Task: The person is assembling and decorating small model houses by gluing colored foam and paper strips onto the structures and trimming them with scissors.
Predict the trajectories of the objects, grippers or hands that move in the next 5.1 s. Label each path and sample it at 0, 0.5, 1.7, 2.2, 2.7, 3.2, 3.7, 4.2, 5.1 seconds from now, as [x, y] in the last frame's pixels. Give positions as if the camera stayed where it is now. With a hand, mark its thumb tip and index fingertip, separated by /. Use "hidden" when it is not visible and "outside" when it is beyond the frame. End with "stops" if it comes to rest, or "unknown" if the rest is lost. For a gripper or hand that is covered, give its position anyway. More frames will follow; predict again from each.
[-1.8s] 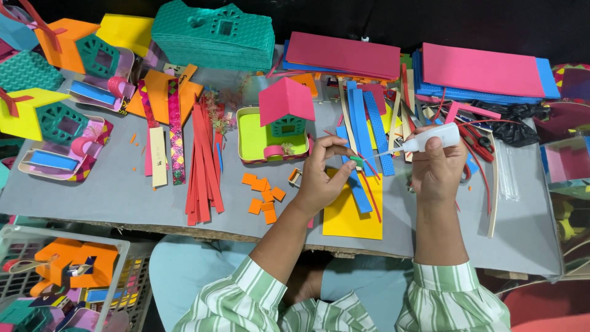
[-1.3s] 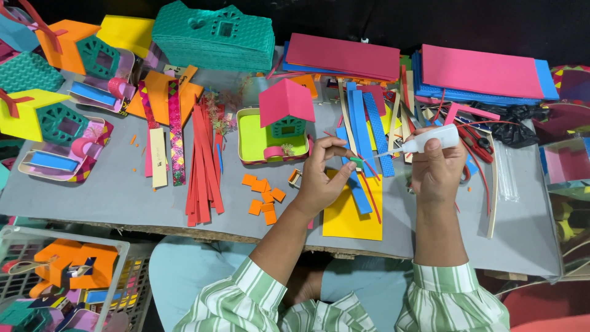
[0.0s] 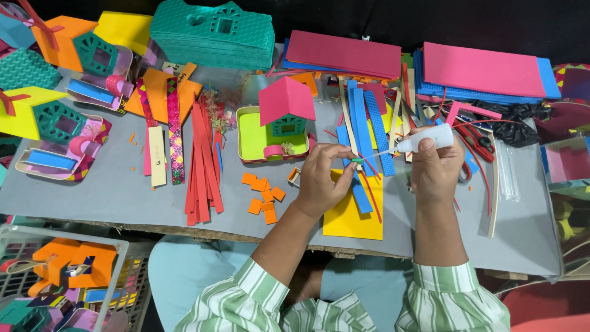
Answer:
white glue bottle: [428, 139] [424, 140] [334, 103] stops
small green foam square: [357, 160] [358, 162] [324, 139] [325, 139] [326, 142] [329, 144] [329, 143] [337, 146] [338, 146]
long cream paper strip with dark printed side: [347, 115] [347, 115] [347, 115] [347, 115] [347, 115] [354, 128] [416, 85] [437, 160] hidden
left hand: [353, 164]/[351, 151] [354, 164]/[352, 150] [323, 141]/[305, 127] [323, 140]/[306, 126] [323, 140]/[311, 127] [325, 143]/[314, 128] [324, 142]/[313, 128] [331, 147]/[324, 131] [331, 147]/[324, 132]
right hand: [428, 137]/[421, 131] [423, 138]/[416, 133] [332, 116]/[336, 99] [339, 118]/[351, 71] [363, 159]/[362, 156] [359, 154]/[364, 156] [399, 129]/[401, 127] [361, 153]/[363, 146] [346, 161]/[352, 162]

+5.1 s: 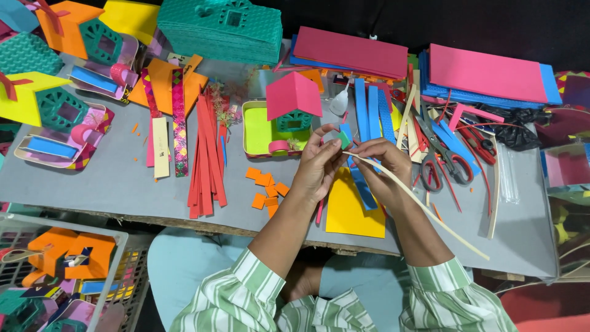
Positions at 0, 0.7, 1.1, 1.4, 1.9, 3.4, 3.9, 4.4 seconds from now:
long cream paper strip with dark printed side: [417, 201] [417, 202] [416, 202] [415, 199] [414, 198] [444, 106] [448, 107] [442, 101]
left hand: [337, 141]/[330, 126] [339, 141]/[331, 127] [339, 141]/[332, 128] [340, 143]/[333, 129] [343, 143]/[335, 130] [345, 145]/[337, 132] stops
right hand: [353, 154]/[359, 156] [355, 153]/[361, 154] [357, 151]/[363, 153] [357, 150]/[363, 153] [360, 148]/[365, 150] [359, 150]/[400, 116] [362, 152]/[396, 115] [360, 153]/[391, 116]

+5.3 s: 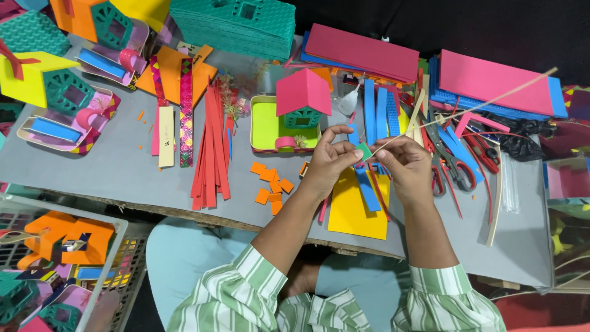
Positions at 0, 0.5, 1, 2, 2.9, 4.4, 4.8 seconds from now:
long cream paper strip with dark printed side: [462, 112] [459, 111] [462, 115] [455, 114] [406, 84] [390, 86] [421, 94]
right hand: [379, 151]/[381, 141] [372, 156]/[377, 147] [368, 160]/[382, 149] [372, 154]/[373, 148] [371, 156]/[373, 153] [370, 152]/[368, 150] [368, 151]/[368, 146]

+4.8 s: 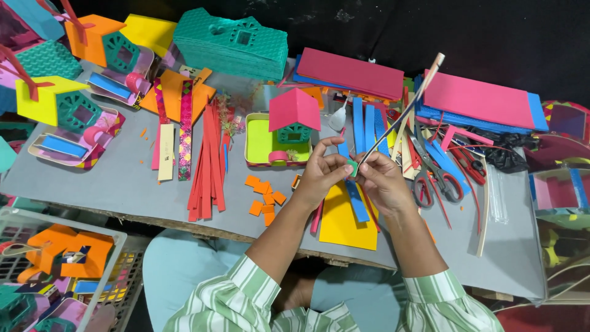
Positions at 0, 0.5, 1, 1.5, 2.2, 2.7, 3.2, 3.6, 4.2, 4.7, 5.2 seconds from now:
long cream paper strip with dark printed side: [406, 112] [405, 110] [377, 97] [374, 96] [415, 122] [393, 103] [368, 107] [363, 108] [356, 110] stops
right hand: [359, 164]/[359, 161] [361, 163]/[360, 160] [360, 158]/[357, 153] [361, 158]/[357, 150] [366, 156]/[363, 154] [364, 160]/[362, 160] [360, 163]/[361, 169] [358, 164]/[359, 170] [358, 167]/[359, 172] [358, 168]/[358, 170] [355, 170]/[360, 167]

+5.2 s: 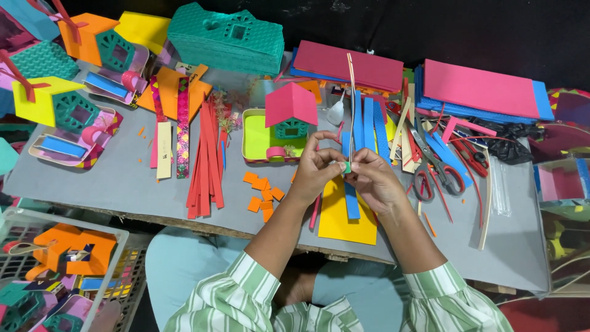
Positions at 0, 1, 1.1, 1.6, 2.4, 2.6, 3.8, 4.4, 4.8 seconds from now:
long cream paper strip with dark printed side: [353, 107] [318, 110] [314, 111] [318, 113] [378, 125] [383, 130] [346, 115] [344, 116] [371, 118]
left hand: [344, 167]/[334, 135] [339, 158]/[327, 132] [339, 158]/[328, 133] [343, 159]/[332, 137] [349, 166]/[342, 146] [347, 167]/[345, 147] [348, 170]/[340, 135] stops
right hand: [352, 165]/[358, 162] [341, 172]/[343, 151] [339, 173]/[342, 151] [337, 172]/[347, 148] [353, 160]/[359, 143] [359, 160]/[361, 145] [354, 166]/[358, 158] [354, 166]/[354, 157] [362, 162]/[362, 152]

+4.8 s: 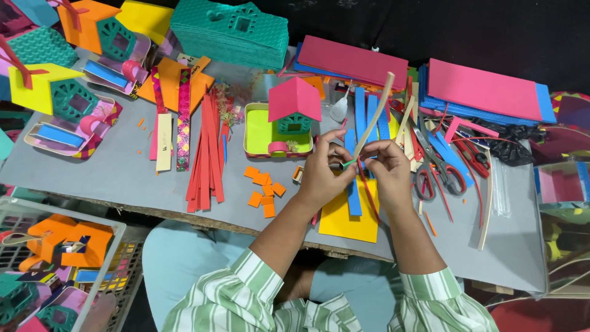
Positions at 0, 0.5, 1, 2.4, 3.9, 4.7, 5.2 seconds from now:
small green foam square: [349, 164] [355, 162] [354, 157] [359, 163] [337, 143] [335, 140] [356, 159]
long cream paper strip with dark printed side: [376, 116] [406, 132] [410, 135] [413, 145] [376, 89] [370, 85] [414, 124]
scissors with gray and red handles: [430, 160] [430, 160] [430, 160] [430, 160] [459, 154] [385, 181] [381, 182]
left hand: [352, 166]/[344, 131] [362, 170]/[347, 136] [360, 168]/[345, 135] [361, 170]/[352, 148] [327, 138]/[333, 133] [333, 142]/[323, 130] [363, 172]/[343, 141]
right hand: [365, 161]/[366, 151] [367, 153]/[370, 149] [371, 154]/[375, 139] [361, 162]/[365, 162] [461, 178]/[458, 157] [385, 200]/[390, 190] [380, 204]/[384, 192]

